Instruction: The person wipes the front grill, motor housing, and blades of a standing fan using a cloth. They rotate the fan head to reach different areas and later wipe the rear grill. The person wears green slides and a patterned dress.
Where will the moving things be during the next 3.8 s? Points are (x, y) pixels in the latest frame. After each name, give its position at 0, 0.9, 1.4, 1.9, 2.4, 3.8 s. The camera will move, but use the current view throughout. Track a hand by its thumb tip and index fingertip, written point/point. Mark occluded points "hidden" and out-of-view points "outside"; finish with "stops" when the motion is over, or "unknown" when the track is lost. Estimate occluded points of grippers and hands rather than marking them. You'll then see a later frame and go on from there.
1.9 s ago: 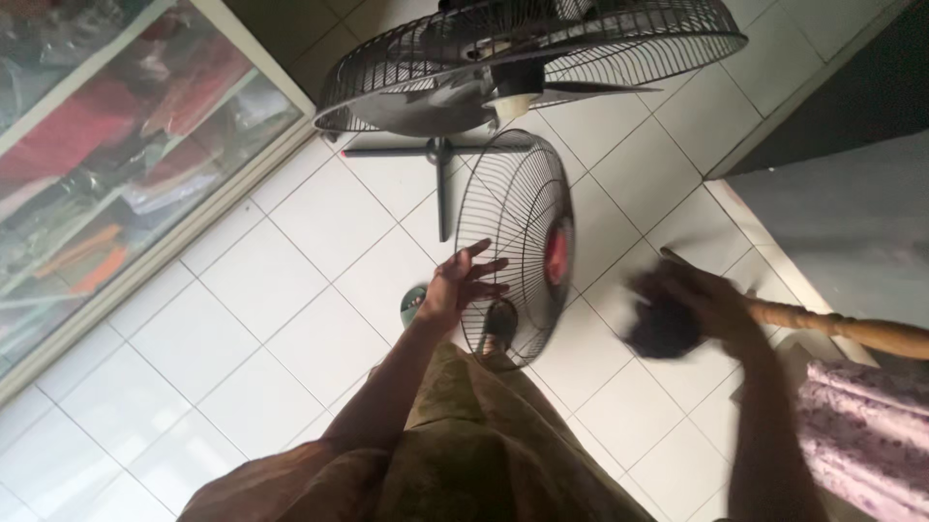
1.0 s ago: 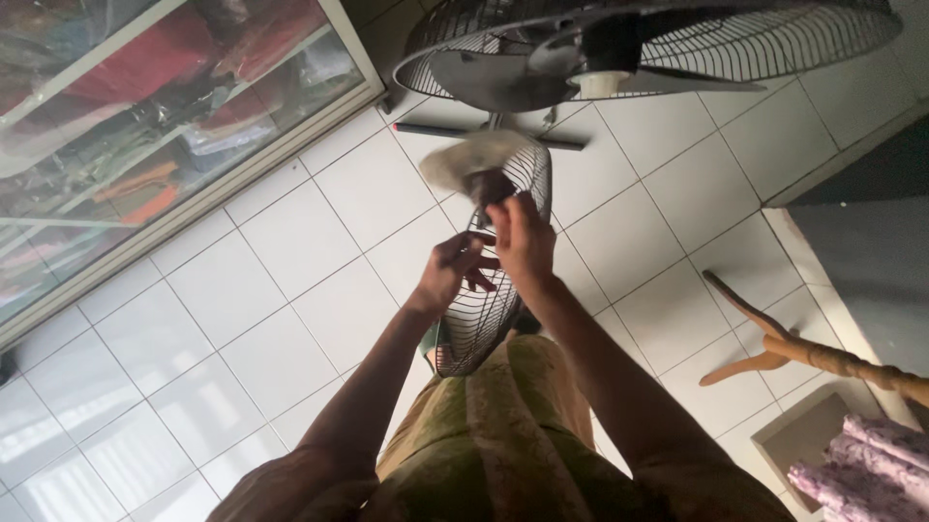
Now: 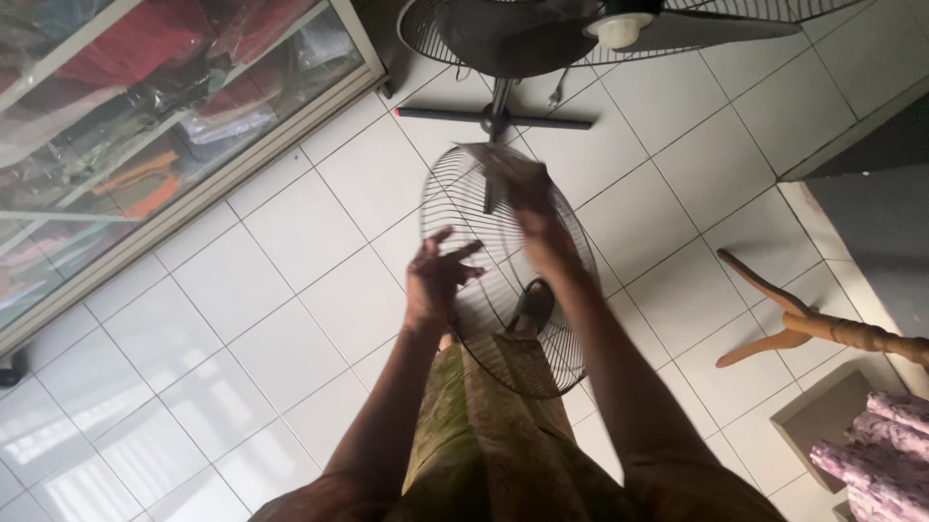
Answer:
round wire fan grill with red hub: (511, 270) (528, 238) (501, 223) (520, 239) (510, 240) (509, 218)
dark cleaning cloth: (509, 174) (493, 218) (583, 264) (598, 208) (569, 194) (599, 235)
left hand: (428, 237)/(453, 229) (439, 246)/(457, 231) (415, 240)/(433, 229) (415, 251)/(440, 242) (417, 254)/(438, 249) (435, 238)/(463, 234)
right hand: (513, 211)/(508, 191) (492, 281)/(493, 251) (588, 234)/(578, 234) (584, 233)/(578, 212) (568, 217)/(557, 202) (607, 225)/(608, 217)

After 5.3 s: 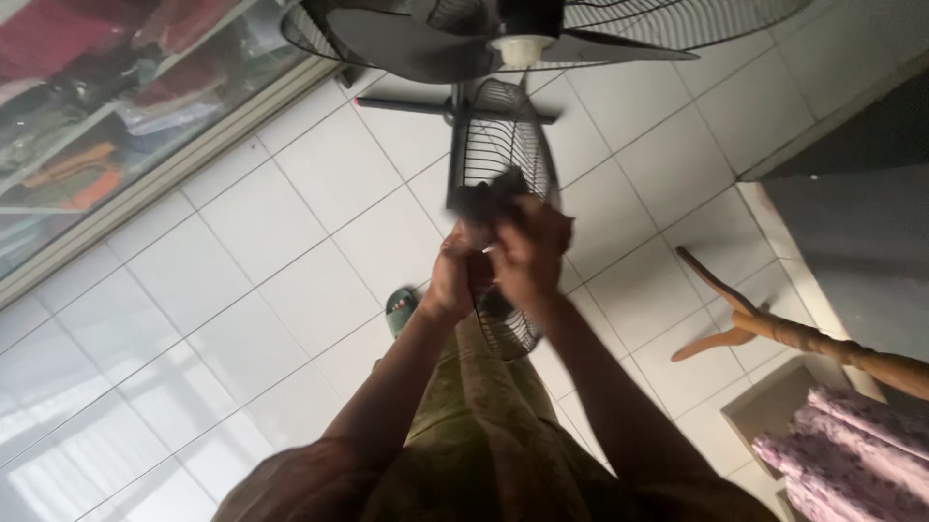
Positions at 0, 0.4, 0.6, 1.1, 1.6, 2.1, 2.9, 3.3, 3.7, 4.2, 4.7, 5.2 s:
round wire fan grill with red hub: (511, 218) (518, 215) (516, 220) (525, 225) (512, 251) (505, 215) (528, 239) (548, 235) (505, 221) (496, 207) (518, 232) (511, 233)
dark cleaning cloth: (492, 202) (494, 164) (492, 150) (464, 161) (549, 172) (492, 159) (646, 255) (679, 245) (511, 193) (581, 210) (529, 183) (539, 210)
left hand: (447, 220)/(481, 213) (437, 217)/(458, 183) (425, 224)/(449, 191) (488, 248)/(479, 200) (465, 282)/(442, 223) (476, 279)/(457, 218) (441, 356)/(465, 293) (384, 194)/(445, 192) (456, 207)/(485, 203) (408, 210)/(453, 202) (435, 218)/(474, 214) (416, 219)/(453, 212)
right hand: (501, 247)/(499, 222) (490, 199)/(495, 180) (479, 203)/(479, 182) (453, 206)/(449, 178) (543, 169)/(529, 159) (489, 197)/(489, 186) (660, 241)/(637, 252) (686, 241)/(672, 249) (489, 237)/(503, 204) (568, 220)/(587, 207) (515, 166)/(519, 155) (560, 178)/(570, 171)

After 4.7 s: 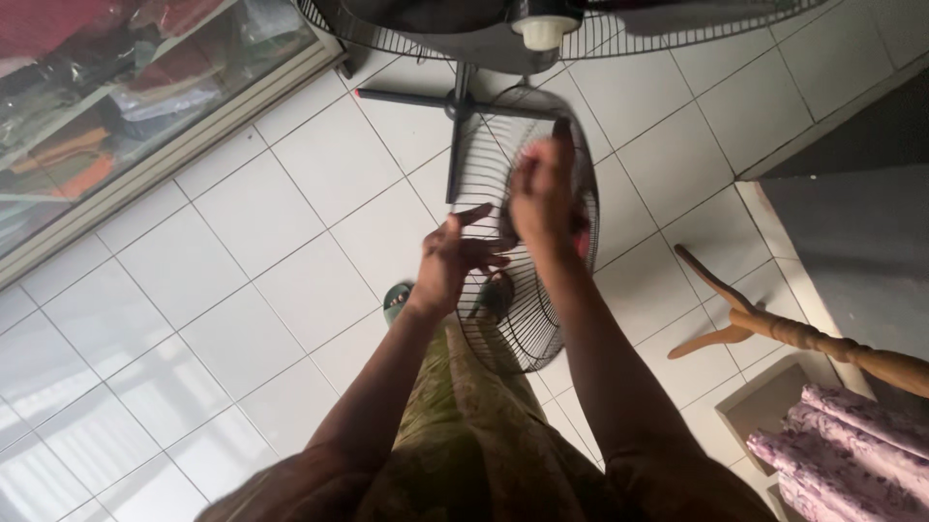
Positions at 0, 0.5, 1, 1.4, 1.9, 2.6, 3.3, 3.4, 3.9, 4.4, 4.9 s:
round wire fan grill with red hub: (528, 231) (521, 231) (501, 242) (496, 250) (526, 220) (516, 242) (546, 209) (561, 216) (521, 211) (519, 217) (533, 250)
dark cleaning cloth: (540, 181) (546, 210) (557, 200) (552, 262) (533, 194) (602, 263) (694, 243) (714, 253) (574, 219) (584, 222) (551, 208)
left hand: (445, 214)/(483, 211) (426, 215)/(462, 209) (406, 219)/(445, 215) (410, 217)/(447, 208) (493, 248)/(508, 246) (456, 261)/(477, 243) (373, 139)/(428, 195) (391, 140)/(460, 190) (477, 198)/(507, 182) (449, 223)/(481, 203) (477, 230)/(507, 223)
right hand: (526, 164)/(531, 153) (569, 178)/(579, 171) (573, 181)/(582, 173) (566, 244)/(580, 236) (463, 178)/(486, 158) (605, 246)/(596, 248) (703, 228)/(668, 234) (726, 237)/(685, 235) (578, 218)/(591, 204) (577, 204)/(589, 196) (546, 217)/(554, 211)

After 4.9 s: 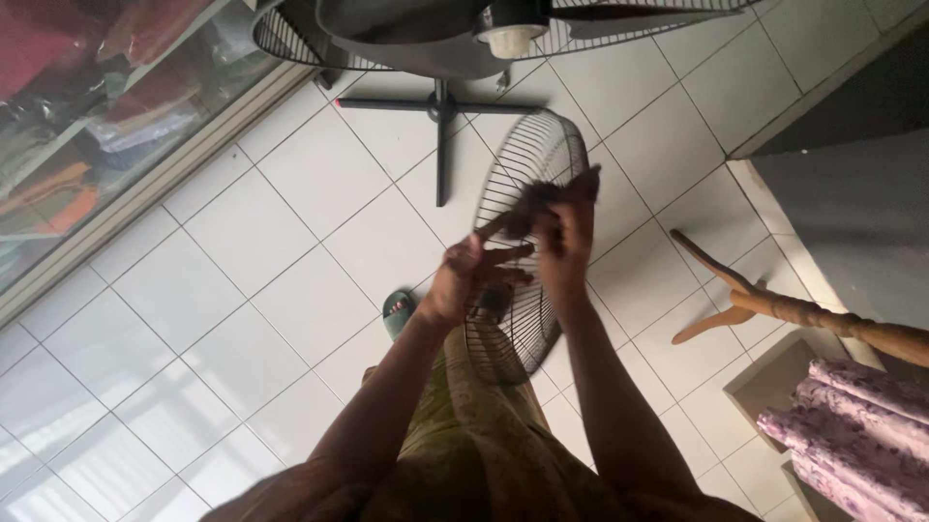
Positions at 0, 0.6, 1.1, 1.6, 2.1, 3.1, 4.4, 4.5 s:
round wire fan grill with red hub: (530, 246) (525, 227) (532, 228) (560, 267) (539, 228) (502, 197) (515, 221) (519, 221)
dark cleaning cloth: (546, 203) (535, 145) (630, 298) (675, 284) (520, 186) (577, 232) (559, 202) (516, 196)
left hand: (472, 231)/(503, 221) (457, 226)/(495, 212) (409, 228)/(443, 205) (405, 209)/(463, 196) (448, 196)/(493, 187) (439, 255)/(458, 220) (445, 195)/(483, 192) (451, 192)/(487, 195)
right hand: (541, 213)/(548, 207) (511, 142)/(514, 119) (642, 270)/(635, 269) (701, 253)/(680, 252) (476, 254)/(506, 217) (567, 207)/(580, 211) (601, 176)/(598, 148) (483, 193)/(485, 176)

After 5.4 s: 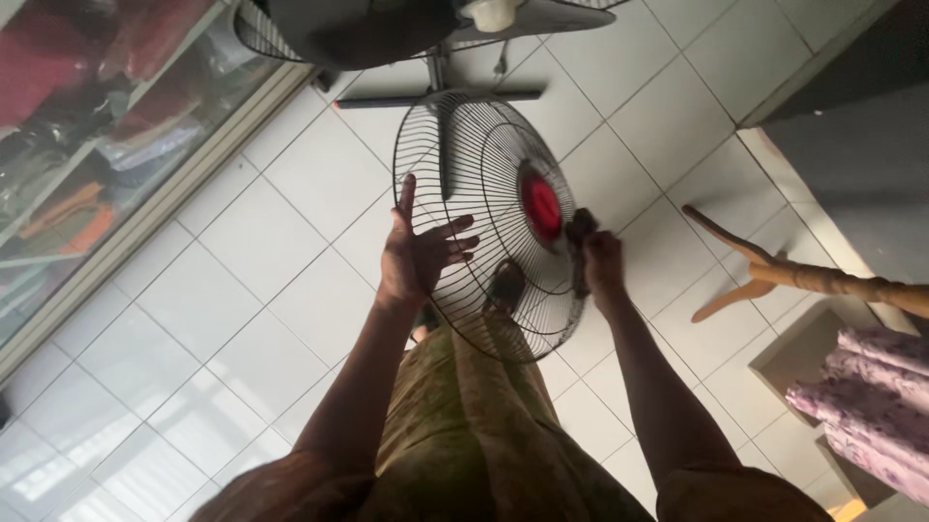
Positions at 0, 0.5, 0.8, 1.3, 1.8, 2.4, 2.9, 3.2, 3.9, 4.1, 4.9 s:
round wire fan grill with red hub: (491, 226) (483, 231) (514, 232) (505, 235) (551, 193) (524, 218) (519, 221) (514, 228) (498, 212) (497, 226) (516, 241)
dark cleaning cloth: (581, 244) (608, 272) (486, 166) (619, 182) (696, 209) (693, 169) (494, 193) (595, 224) (573, 153) (549, 143) (653, 163)
left hand: (384, 204)/(407, 178) (365, 213)/(390, 185) (438, 223)/(458, 194) (379, 251)/(398, 218) (342, 267)/(410, 219) (454, 193)/(499, 189) (437, 211)/(469, 198) (410, 213)/(449, 196) (433, 208)/(462, 201) (468, 210)/(488, 207) (391, 298)/(427, 229)
right hand: (579, 233)/(589, 227) (609, 225)/(622, 212) (445, 197)/(445, 184) (636, 178)/(626, 179) (725, 175)/(702, 199) (696, 153)/(701, 153) (511, 207)/(518, 193) (610, 209)/(606, 202) (569, 144)/(567, 139) (452, 132)/(473, 138) (686, 133)/(659, 117)

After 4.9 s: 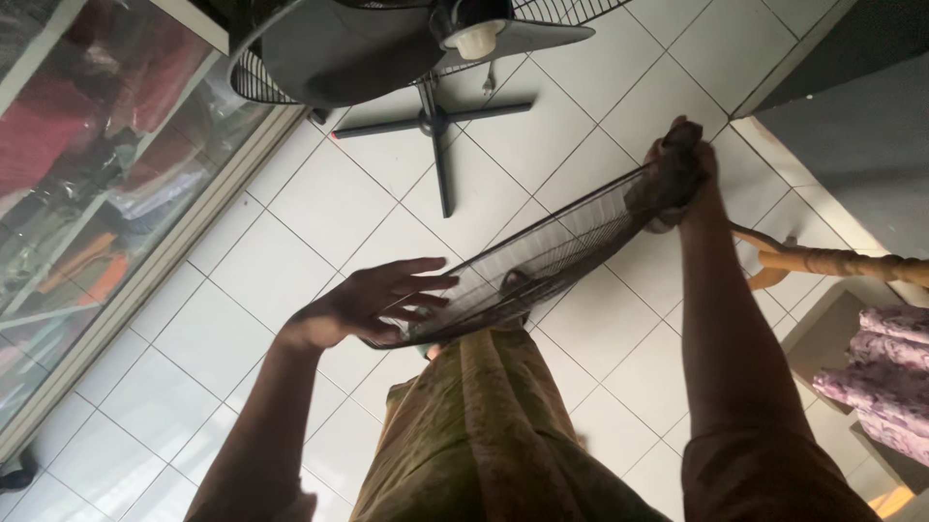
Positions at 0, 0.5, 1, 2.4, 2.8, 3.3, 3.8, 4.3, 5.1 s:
round wire fan grill with red hub: (530, 264) (527, 241) (498, 264) (518, 257) (501, 236) (493, 271) (512, 232) (556, 246) (573, 241)
dark cleaning cloth: (671, 177) (549, 173) (593, 158) (615, 231) (543, 173) (543, 277) (572, 265) (696, 269) (483, 236)
left hand: (402, 329)/(438, 258) (507, 235)/(519, 237) (445, 269)/(461, 285) (392, 234)/(418, 239) (389, 235)/(413, 239) (394, 228)/(427, 225) (568, 276)/(572, 287) (398, 255)/(401, 252) (428, 239)/(448, 227)
right hand: (704, 146)/(675, 131) (526, 136)/(546, 143) (600, 136)/(599, 137) (605, 194)/(629, 196) (541, 172)/(550, 170) (544, 261)/(551, 261) (537, 210)/(594, 159) (701, 243)/(697, 199) (494, 220)/(502, 198)

